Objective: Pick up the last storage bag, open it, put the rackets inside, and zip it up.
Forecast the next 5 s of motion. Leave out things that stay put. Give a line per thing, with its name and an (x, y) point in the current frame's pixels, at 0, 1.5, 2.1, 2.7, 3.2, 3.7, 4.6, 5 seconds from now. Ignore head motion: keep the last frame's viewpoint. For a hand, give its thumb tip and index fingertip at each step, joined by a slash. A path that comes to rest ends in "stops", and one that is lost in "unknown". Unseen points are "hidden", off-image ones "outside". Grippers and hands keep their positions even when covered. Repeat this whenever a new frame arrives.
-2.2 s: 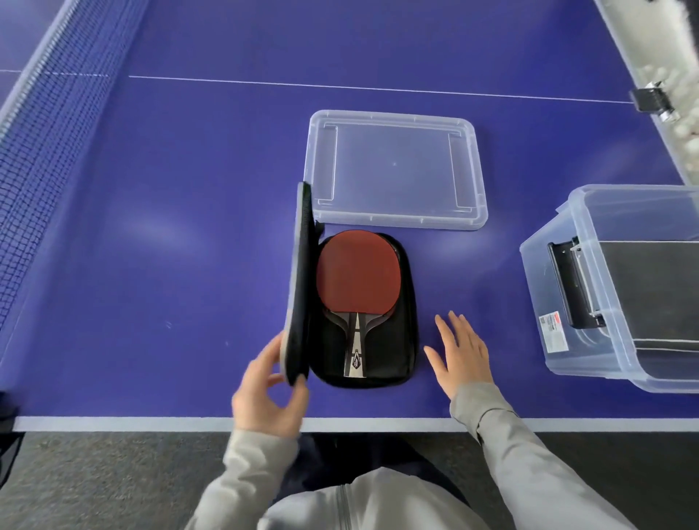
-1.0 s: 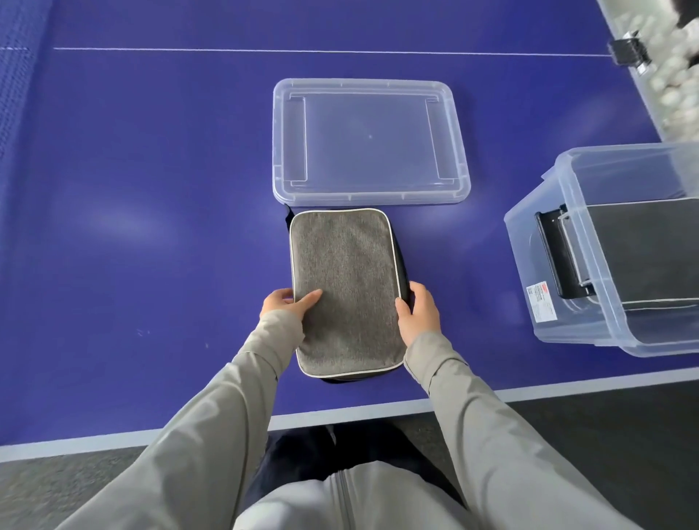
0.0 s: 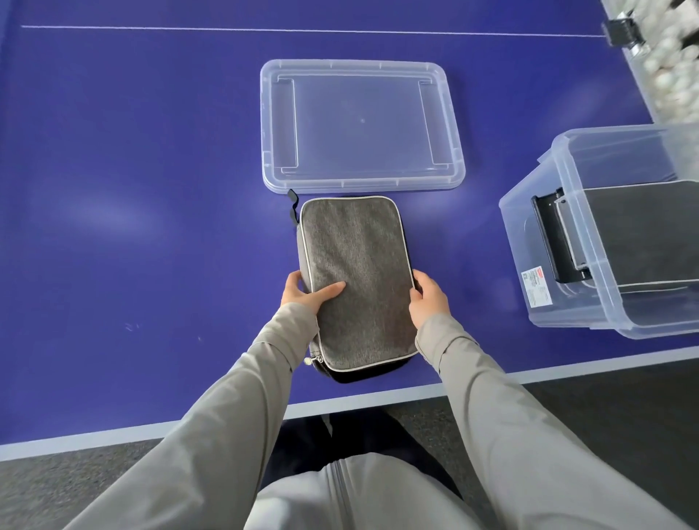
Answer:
gray zippered racket bag: (356, 285) (319, 237) (321, 242) (315, 240) (326, 262) (323, 297) (277, 273) (266, 281)
left hand: (344, 284)/(316, 274) (310, 246)/(281, 259) (310, 251)/(287, 260) (293, 255)/(276, 244) (291, 274)/(280, 244) (287, 314)/(286, 261) (257, 277)/(270, 212) (254, 280)/(273, 221)
right hand: (417, 290)/(412, 271) (361, 329)/(365, 333) (410, 318)/(415, 323) (434, 264)/(435, 264) (414, 244)/(414, 240) (433, 215)/(435, 209) (402, 200)/(403, 193) (371, 183)/(372, 178)

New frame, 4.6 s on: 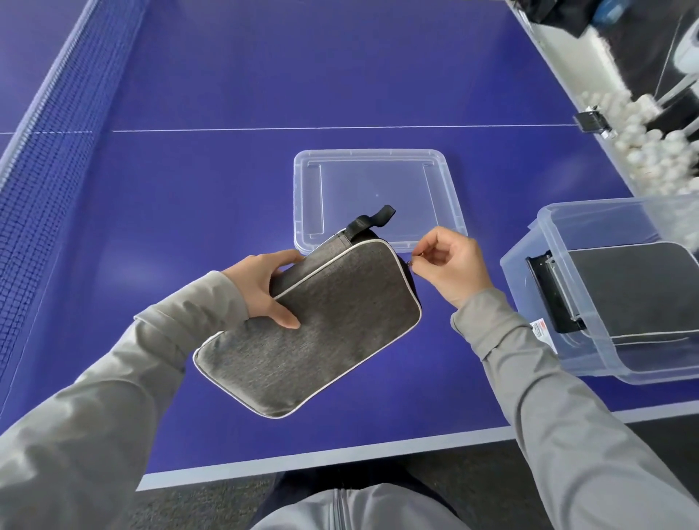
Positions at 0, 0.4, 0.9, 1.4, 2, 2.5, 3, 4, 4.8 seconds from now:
gray zippered racket bag: (315, 322) (309, 329) (308, 326) (282, 261) (303, 260) (341, 295) (394, 310) (639, 336) (622, 279)
left hand: (298, 326)/(311, 273) (296, 328)/(312, 280) (296, 323)/(303, 275) (255, 271)/(235, 256) (271, 285)/(254, 271) (230, 235)/(263, 253) (319, 305)/(316, 266) (629, 361)/(593, 322) (644, 286)/(579, 254)
right hand: (415, 263)/(416, 257) (391, 250)/(392, 248) (370, 244)/(371, 243) (348, 309)/(369, 289) (346, 298)/(365, 279) (409, 323)/(417, 297) (493, 337)/(499, 313) outside outside

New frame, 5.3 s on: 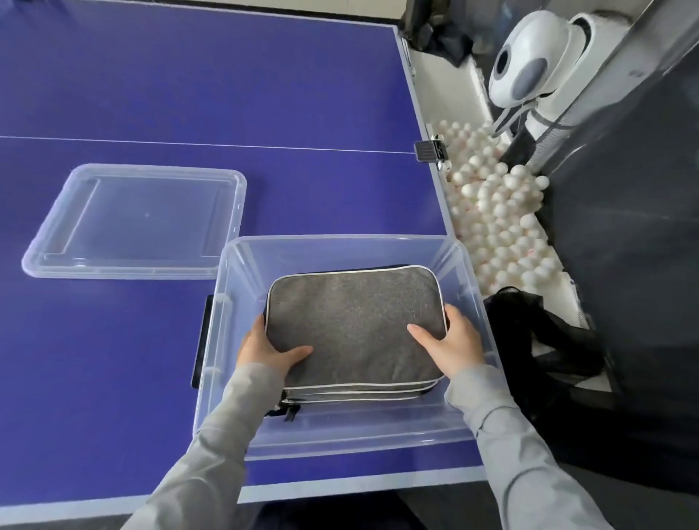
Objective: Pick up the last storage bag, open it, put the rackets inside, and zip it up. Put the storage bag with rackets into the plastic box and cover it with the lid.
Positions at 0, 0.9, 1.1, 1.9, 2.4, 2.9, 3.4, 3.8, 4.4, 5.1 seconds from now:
clear plastic box lid: (142, 220) (142, 220) (142, 220) (143, 221) (140, 216) (128, 185) (308, 267) (353, 333) stops
left hand: (311, 348)/(275, 313) (234, 301)/(197, 266) (87, 282)/(53, 263) (63, 242)/(36, 241) (68, 237)/(37, 235) (36, 220)/(12, 221) (215, 311)/(170, 301) (263, 381)/(217, 361) (257, 371)/(216, 353) (252, 363)/(213, 358)
right hand: (408, 325)/(428, 313) (357, 278)/(382, 253) (253, 244)/(278, 220) (216, 237)/(246, 235) (206, 223)/(238, 216) (219, 183)/(252, 167) (422, 280)/(449, 267) (463, 345)/(491, 323) (467, 355)/(493, 337) (462, 342)/(483, 327)

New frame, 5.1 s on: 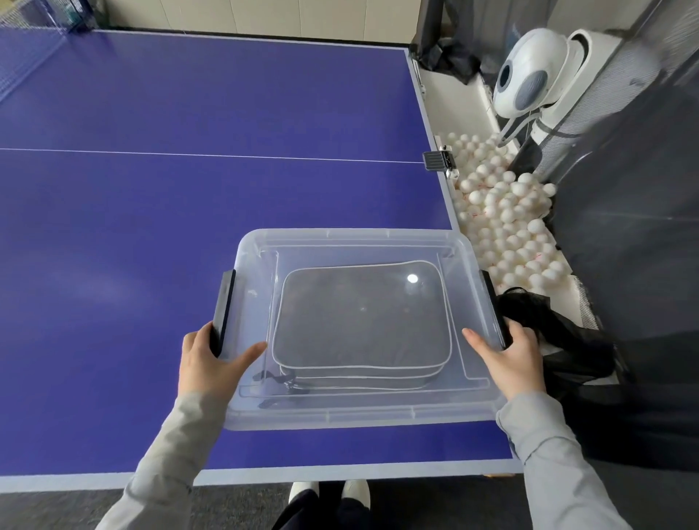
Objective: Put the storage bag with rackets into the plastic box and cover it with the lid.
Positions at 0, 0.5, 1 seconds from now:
left hand: (266, 344)/(230, 339) (263, 345)/(228, 326) (264, 343)/(224, 320)

